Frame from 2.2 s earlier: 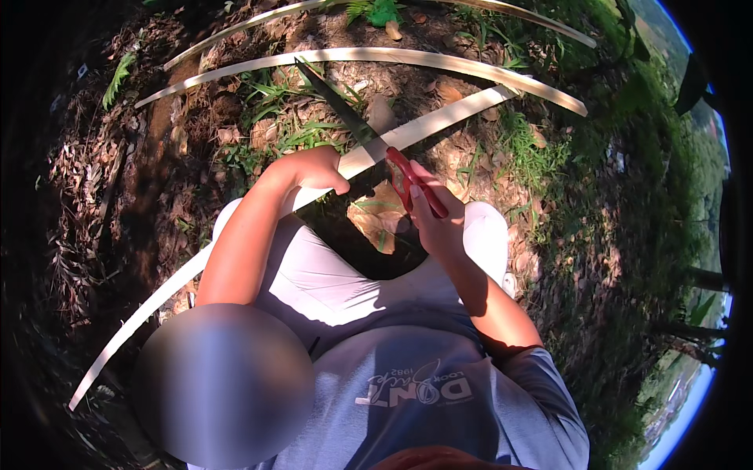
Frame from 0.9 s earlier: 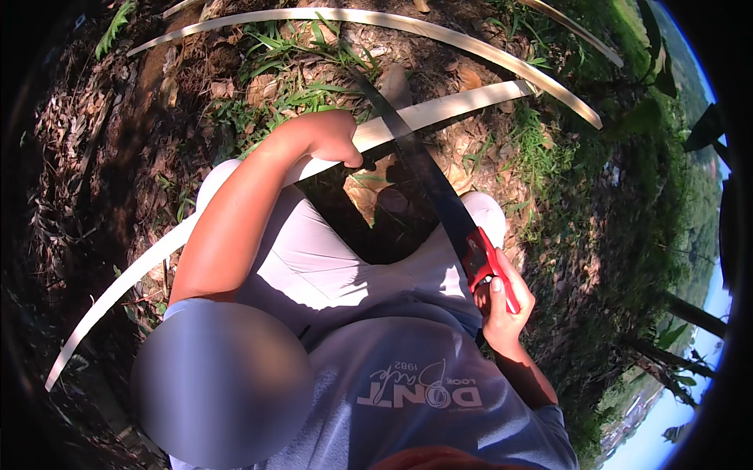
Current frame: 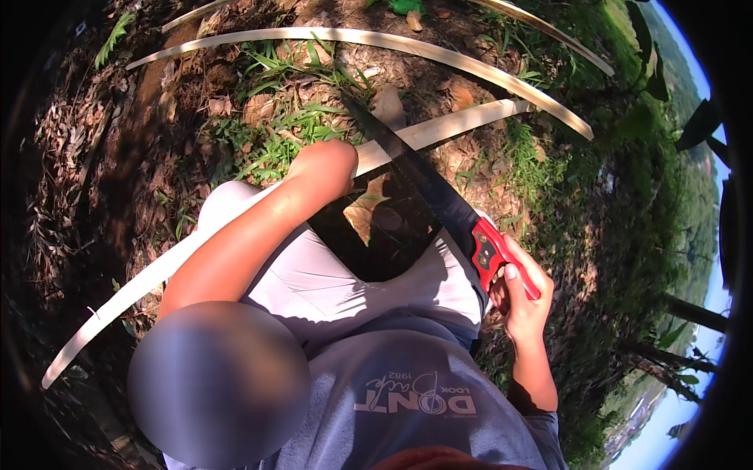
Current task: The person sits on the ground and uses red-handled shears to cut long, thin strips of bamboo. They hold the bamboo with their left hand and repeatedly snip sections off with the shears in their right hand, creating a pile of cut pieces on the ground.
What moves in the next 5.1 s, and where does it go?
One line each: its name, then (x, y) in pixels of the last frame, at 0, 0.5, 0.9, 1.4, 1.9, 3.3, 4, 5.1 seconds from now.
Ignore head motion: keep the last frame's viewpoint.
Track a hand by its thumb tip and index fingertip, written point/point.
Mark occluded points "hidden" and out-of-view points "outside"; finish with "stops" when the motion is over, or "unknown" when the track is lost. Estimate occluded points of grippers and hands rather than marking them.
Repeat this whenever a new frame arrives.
red-handled hand saw: (445, 202) (395, 138) (444, 211) (388, 126) (452, 225) (399, 147) (435, 208) (430, 198)
left hand: (336, 181)/(337, 171) (340, 177)/(340, 161) (338, 178)/(337, 162) (341, 173)/(341, 156) (339, 175)/(340, 159) (338, 173)/(334, 168) (334, 170)/(332, 162) (340, 174)/(339, 166)
right hand: (505, 266)/(505, 242) (442, 170)/(438, 153) (505, 270)/(506, 245) (421, 158)/(422, 137) (506, 298)/(510, 272) (432, 193)/(432, 170) (476, 280)/(479, 253) (462, 252)/(459, 231)

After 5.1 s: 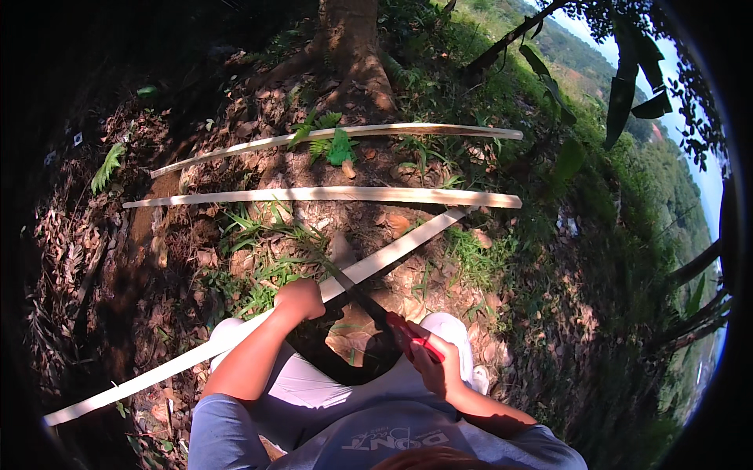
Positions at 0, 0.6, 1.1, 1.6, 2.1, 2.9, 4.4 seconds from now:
red-handled hand saw: (376, 313) (373, 309) (352, 281) (378, 315) (357, 284) (391, 319) (320, 253)
right hand: (413, 345)/(407, 330) (409, 345)/(406, 329) (386, 309)/(383, 294) (423, 357)/(422, 340) (392, 315)/(390, 302) (442, 360)/(440, 342) (345, 288)/(345, 267)

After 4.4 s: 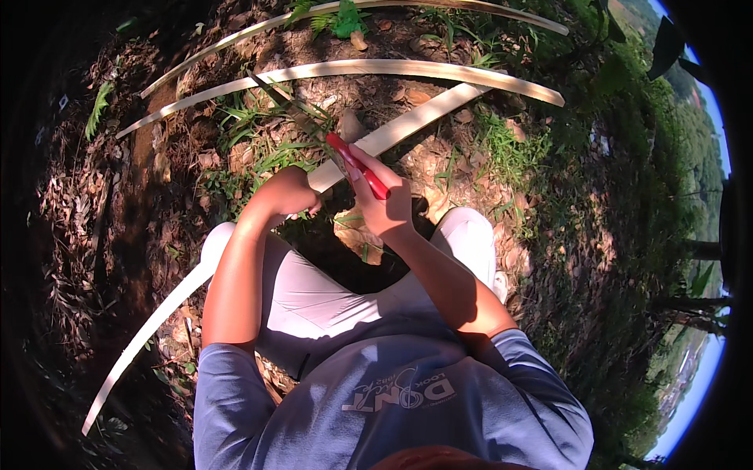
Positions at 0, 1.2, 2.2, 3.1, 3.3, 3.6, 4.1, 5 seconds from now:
red-handled hand saw: (320, 132) (294, 122) (375, 195) (339, 152) (320, 138) (378, 170) (309, 135) (314, 141)
long pale bamboo strip: (277, 206) (268, 208) (263, 216) (272, 220) stops
left hand: (312, 208)/(301, 208) (307, 191)/(300, 192) (300, 194)/(293, 185) (302, 180)/(298, 172) (303, 179)/(298, 171) (298, 177)/(295, 171) (306, 176)/(302, 169) (308, 176)/(302, 168)
right hand: (352, 174)/(352, 148) (335, 157)/(334, 133) (444, 249)/(441, 226) (396, 168)/(390, 149) (368, 144)/(363, 132) (450, 195)/(444, 170) (356, 147)/(350, 131) (364, 148)/(359, 129)

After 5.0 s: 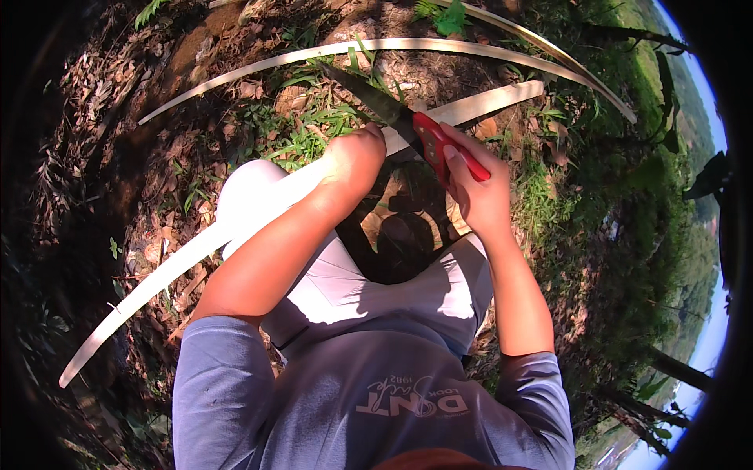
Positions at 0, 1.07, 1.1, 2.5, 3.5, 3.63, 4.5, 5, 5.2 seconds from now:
red-handled hand saw: (405, 122) (395, 107) (391, 102) (432, 169) (427, 165) (446, 200) (437, 182) (408, 128) (387, 95)
right hand: (452, 152)/(450, 132) (435, 142)/(433, 124) (431, 138)/(429, 121) (480, 243)/(481, 222) (474, 241)/(476, 221) (488, 283)/(490, 262) (484, 258)/(489, 236) (444, 186)/(448, 166) (411, 143)/(416, 120)

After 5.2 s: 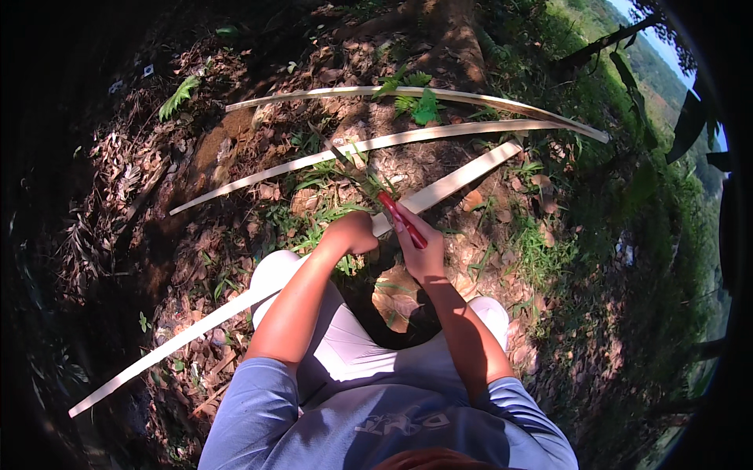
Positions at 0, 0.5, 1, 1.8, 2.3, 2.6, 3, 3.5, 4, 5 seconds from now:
red-handled hand saw: (374, 190) (421, 251) (405, 227) (418, 243) (422, 236) (408, 237) (403, 203) (375, 188) (381, 196) (406, 234)
left hand: (365, 244)/(359, 240) (368, 244)/(361, 240) (366, 241)/(360, 238) (373, 246)/(365, 245) (370, 243)/(359, 236) (357, 229)/(352, 218) (353, 240)/(351, 232) stops
right hand: (399, 226)/(401, 207) (459, 303)/(458, 288) (438, 272)/(440, 254) (463, 302)/(465, 284) (468, 278)/(466, 263) (450, 285)/(448, 271) (440, 254)/(440, 235) (405, 216)/(404, 199) (414, 234)/(413, 217) (444, 275)/(443, 258)

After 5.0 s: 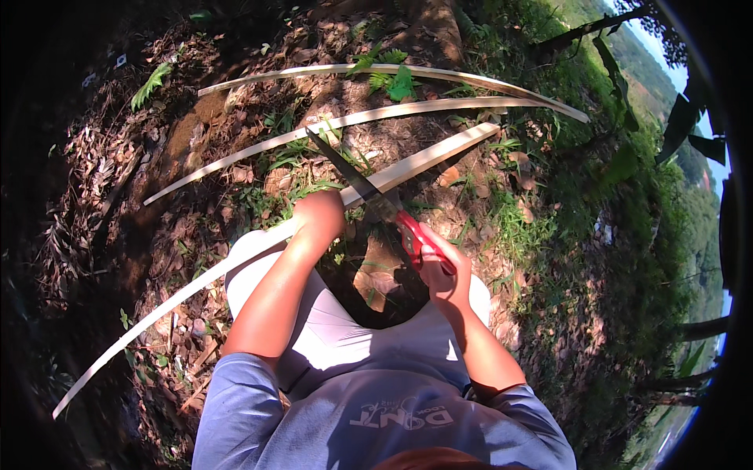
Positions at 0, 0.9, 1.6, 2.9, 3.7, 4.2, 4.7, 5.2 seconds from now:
red-handled hand saw: (384, 207) (407, 242) (401, 238) (343, 156) (391, 222) (471, 257) (349, 157) (344, 163)
right hand: (424, 248)/(423, 230) (454, 297)/(455, 276) (449, 292)/(446, 273) (375, 177)/(372, 165) (439, 271)/(437, 253) (523, 328)/(525, 303) (381, 181)/(378, 167) (378, 192)/(376, 175)

